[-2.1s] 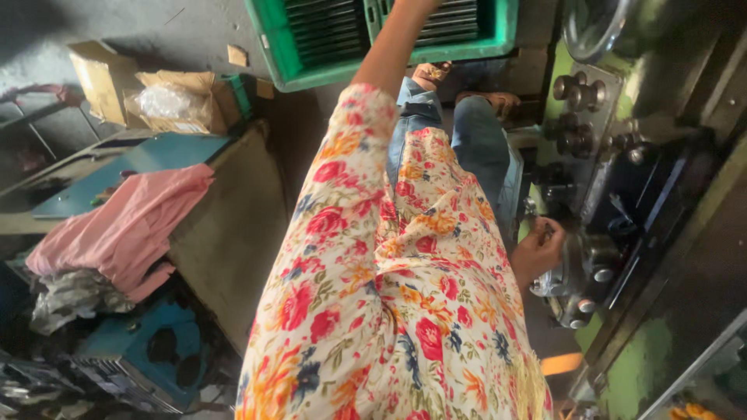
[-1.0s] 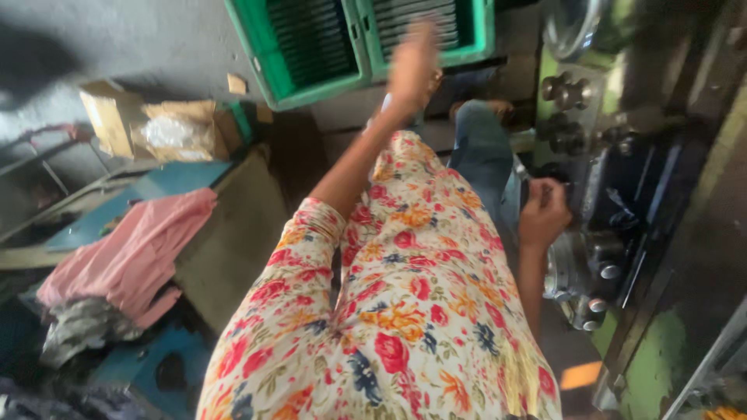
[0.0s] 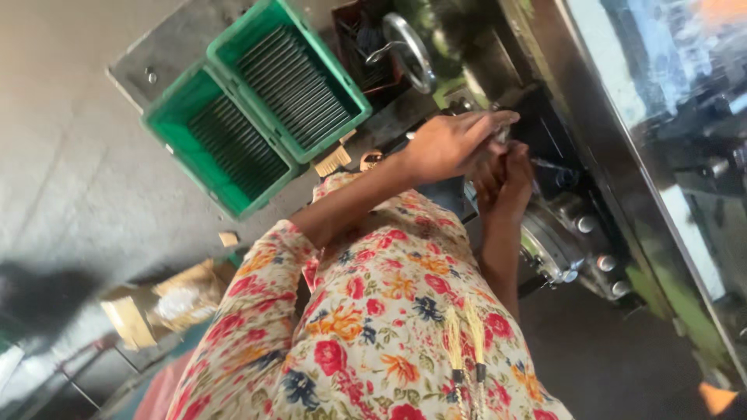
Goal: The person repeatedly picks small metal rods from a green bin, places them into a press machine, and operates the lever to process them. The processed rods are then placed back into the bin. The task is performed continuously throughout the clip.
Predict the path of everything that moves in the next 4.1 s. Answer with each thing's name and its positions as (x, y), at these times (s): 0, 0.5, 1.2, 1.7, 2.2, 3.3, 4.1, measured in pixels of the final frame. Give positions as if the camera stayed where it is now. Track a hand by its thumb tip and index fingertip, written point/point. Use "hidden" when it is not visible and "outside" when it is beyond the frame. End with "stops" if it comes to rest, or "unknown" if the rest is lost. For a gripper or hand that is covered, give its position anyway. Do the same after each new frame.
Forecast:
thin steel rod: hidden (433, 125) (411, 167) (434, 156) (436, 165) (479, 168) (562, 132)
metal clamp ring with screw: (502, 136) (455, 203) (433, 127) (461, 122) (465, 113) (528, 122) (621, 94)
left hand: (489, 148)/(504, 116) (451, 191)/(458, 183) (451, 124)/(426, 140) (477, 129)/(457, 143) (477, 116)/(461, 130) (539, 129)/(512, 145) (630, 105)/(600, 124)
right hand: (526, 148)/(505, 153) (457, 206)/(435, 208) (462, 153)/(469, 146) (488, 143)/(499, 144) (500, 126)/(511, 149) (551, 152)/(563, 156) (716, 237)/(688, 227)

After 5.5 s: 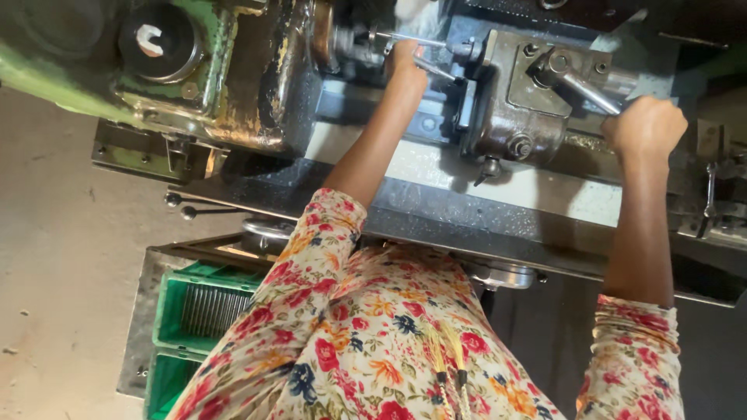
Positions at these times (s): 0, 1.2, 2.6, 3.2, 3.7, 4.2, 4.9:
steel lever with black ball knob: (589, 93) (591, 92) (592, 94) (576, 104) (573, 102) (586, 105) (600, 97)
thin steel rod: (430, 68) (410, 72) (406, 52) (407, 51) (409, 50) (407, 43) hidden
thin steel rod: (414, 40) (415, 62) (411, 43) (429, 46) (418, 58) (407, 69) (269, 126)
metal clamp ring with screw: hidden (371, 78) (363, 71) hidden hidden (370, 37) hidden
metal clamp ring with screw: (372, 35) (388, 46) (375, 37) hidden hidden hidden (271, 118)
left hand: (411, 25)/(406, 26) (391, 26)/(392, 29) (378, 22)/(379, 24) (381, 26)/(382, 30) (378, 17)/(383, 23) (357, 38)/(372, 28) (291, 128)/(260, 110)
right hand: (617, 121)/(636, 119) (625, 121)/(632, 115) (625, 121)/(632, 116) (593, 146)/(609, 145) (594, 141)/(608, 139) (603, 127)/(645, 126) (474, 215)/(481, 209)

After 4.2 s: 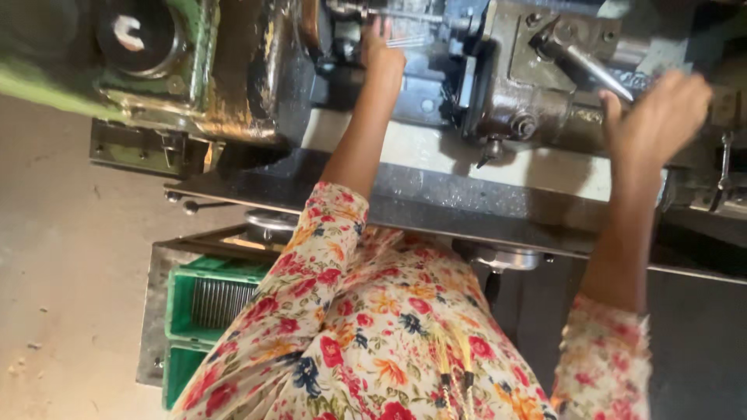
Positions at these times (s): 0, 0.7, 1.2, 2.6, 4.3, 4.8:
thin steel rod: (405, 43) (263, 112) (291, 242) (323, 300) hidden hidden
metal clamp ring with screw: hidden (262, 107) (292, 242) (321, 261) (427, 260) (420, 263)
left hand: (351, 12)/outside (285, 113)/(252, 95) (306, 229)/(304, 236) (305, 255)/(325, 271) unknown
right hand: (616, 95)/(662, 92) (480, 194)/(487, 188) (329, 229)/(325, 239) (325, 262)/(330, 255) (431, 259)/(434, 255) (423, 258)/(426, 255)

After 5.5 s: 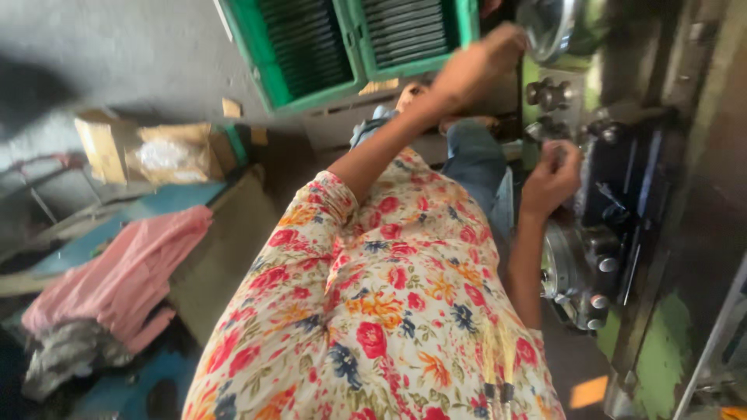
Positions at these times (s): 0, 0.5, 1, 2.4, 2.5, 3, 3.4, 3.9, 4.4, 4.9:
thin steel rod: hidden hidden (540, 172) (517, 142) (516, 145) (519, 154) (567, 185) (676, 229) (735, 250) outside
metal clamp ring with screw: (539, 133) (578, 128) (576, 143) (568, 134) (571, 138) (570, 145) (600, 173) outside outside outside
left hand: (520, 47)/(524, 34) (570, 122)/(578, 126) (565, 144)/(597, 139) (577, 151)/(563, 149) (578, 159)/(568, 151) (580, 170)/(563, 158) (607, 200)/(608, 185) (727, 253)/(690, 249) outside outside
right hand: (547, 142)/(551, 145) (573, 151)/(579, 151) (572, 158)/(553, 158) (550, 169)/(569, 162) (552, 172)/(572, 164) (550, 172)/(565, 169) (582, 209)/(604, 196) outside outside outside

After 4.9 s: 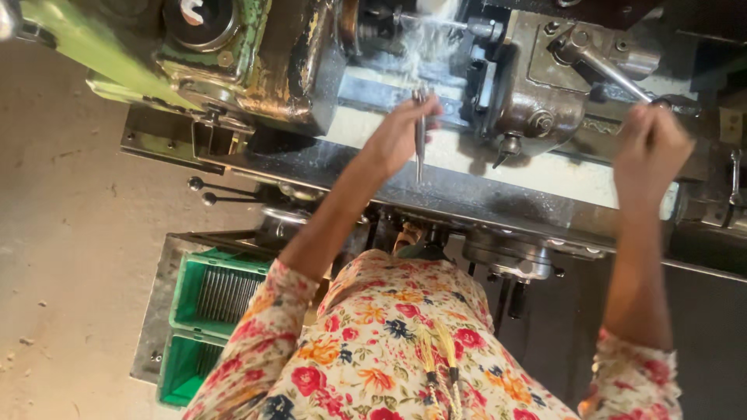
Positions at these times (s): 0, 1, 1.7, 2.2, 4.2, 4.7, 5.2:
steel lever with black ball knob: (615, 77) (593, 87) (608, 73) (612, 72) (616, 80) stops
thin steel rod: (438, 22) (448, 30) (432, 44) (430, 46) hidden (223, 141) (325, 220)
thin steel rod: (420, 142) (444, 45) (426, 54) (427, 54) hidden hidden hidden
metal clamp ring with screw: (397, 21) (398, 20) (405, 32) (401, 33) hidden (224, 137) (328, 217)
metal clamp ring with screw: (420, 96) hidden (388, 58) (384, 60) hidden hidden hidden
left hand: (433, 99)/(437, 107) outside/(428, 9) (405, 17)/(406, 16) (403, 19)/(401, 18) unknown
right hand: (637, 112)/(631, 146) (614, 125)/(628, 125) (636, 102)/(655, 100) (642, 104)/(655, 102) (685, 187)/(728, 186) (494, 215)/(497, 208) (381, 209)/(377, 220)

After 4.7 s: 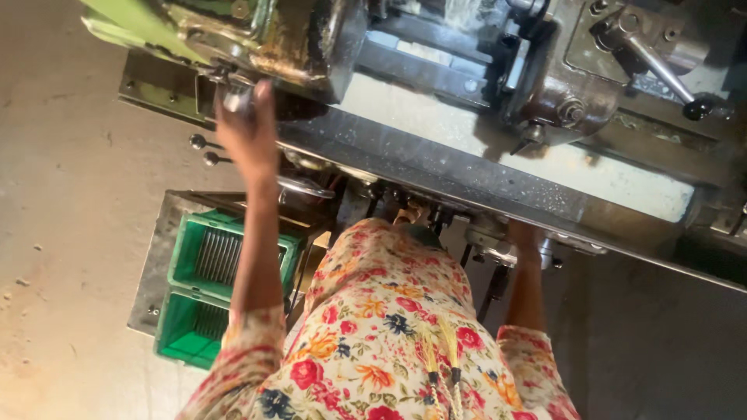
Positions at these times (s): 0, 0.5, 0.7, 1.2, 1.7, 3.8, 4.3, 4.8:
thin steel rod: (237, 100) (339, 188) (346, 190) (322, 212) (342, 242) hidden hidden hidden
metal clamp ring with screw: (237, 96) (341, 185) (349, 188) (325, 210) (331, 198) (431, 259) (443, 251) (436, 258)
left hand: (268, 89)/(247, 84) (356, 180)/(353, 191) (365, 182)/(354, 196) (341, 202)/(335, 205) (319, 182)/(331, 202) unknown
right hand: (504, 200)/(507, 193) (391, 184)/(385, 195) (388, 186)/(382, 196) (361, 195)/(357, 205) (320, 210)/(331, 203) (434, 254)/(441, 251) (447, 246)/(452, 243) (433, 255)/(437, 251)

